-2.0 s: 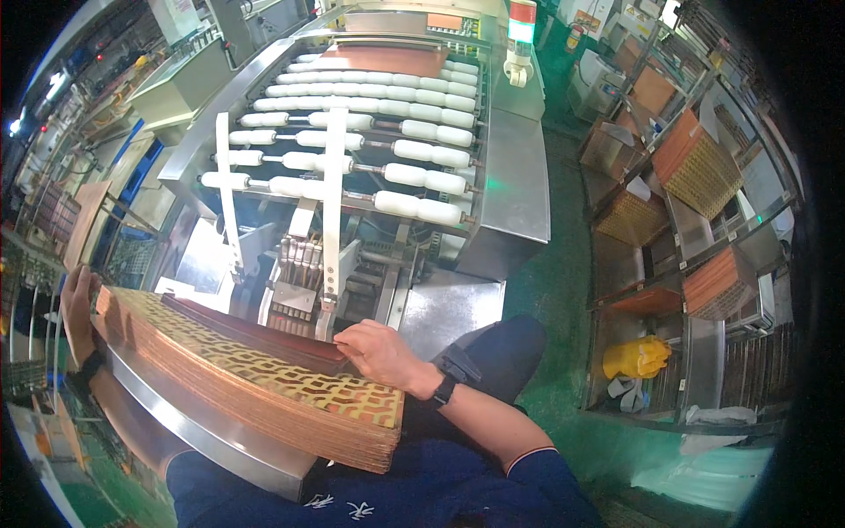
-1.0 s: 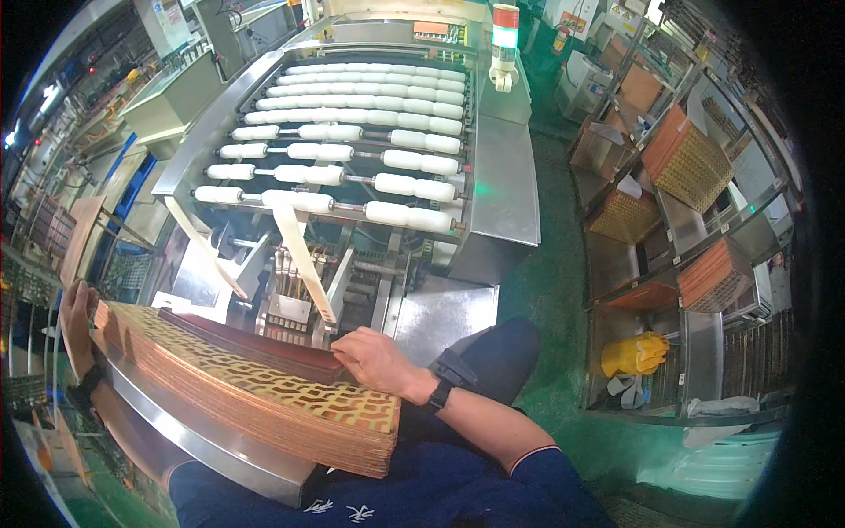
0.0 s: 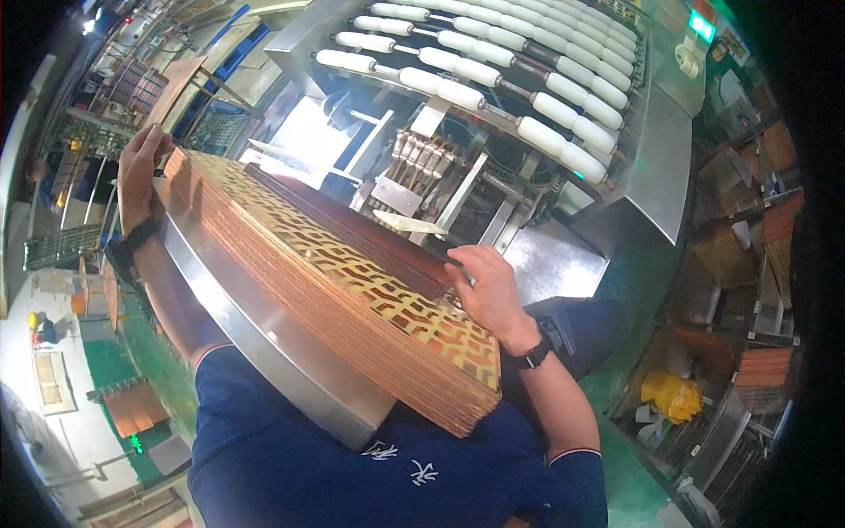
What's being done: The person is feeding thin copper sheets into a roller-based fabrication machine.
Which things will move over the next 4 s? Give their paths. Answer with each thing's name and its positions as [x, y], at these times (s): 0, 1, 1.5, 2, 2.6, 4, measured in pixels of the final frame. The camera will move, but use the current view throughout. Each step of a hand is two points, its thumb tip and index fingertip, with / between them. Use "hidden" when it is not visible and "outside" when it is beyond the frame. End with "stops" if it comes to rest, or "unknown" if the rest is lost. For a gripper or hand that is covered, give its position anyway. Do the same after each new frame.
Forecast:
thin copper sheet: [354, 224] [357, 225] [409, 150] outside stops

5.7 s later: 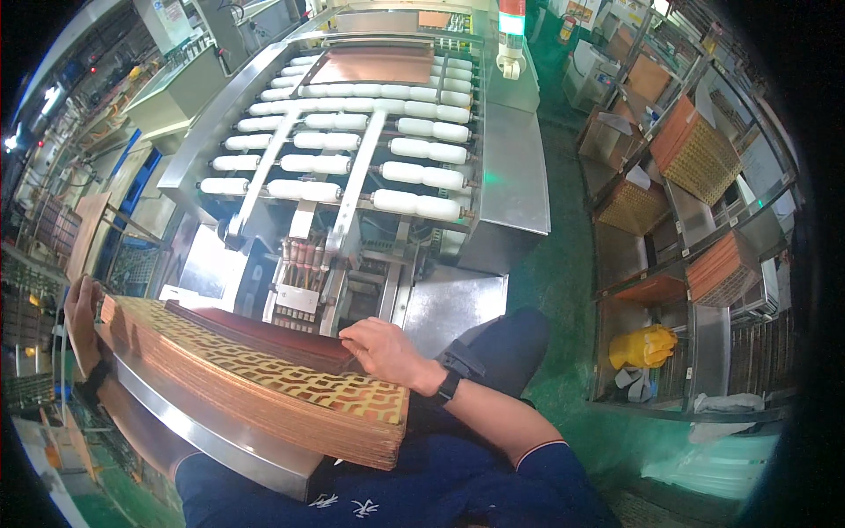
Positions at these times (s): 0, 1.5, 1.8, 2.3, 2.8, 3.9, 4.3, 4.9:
thin copper sheet: hidden hidden hidden [263, 327] [264, 329] [274, 283] [296, 251] [296, 251]
left hand: [82, 275]/[91, 290] [86, 277]/[95, 283] [85, 277]/[93, 283] [85, 276]/[93, 281] [86, 274]/[94, 275] [82, 276]/[88, 273] stops
right hand: [346, 347]/[346, 339] [347, 346]/[349, 335] [348, 347]/[349, 339] [347, 346]/[351, 331] [349, 343]/[354, 328] [365, 316]/[372, 295] [338, 374]/[339, 344] [337, 361]/[328, 333]

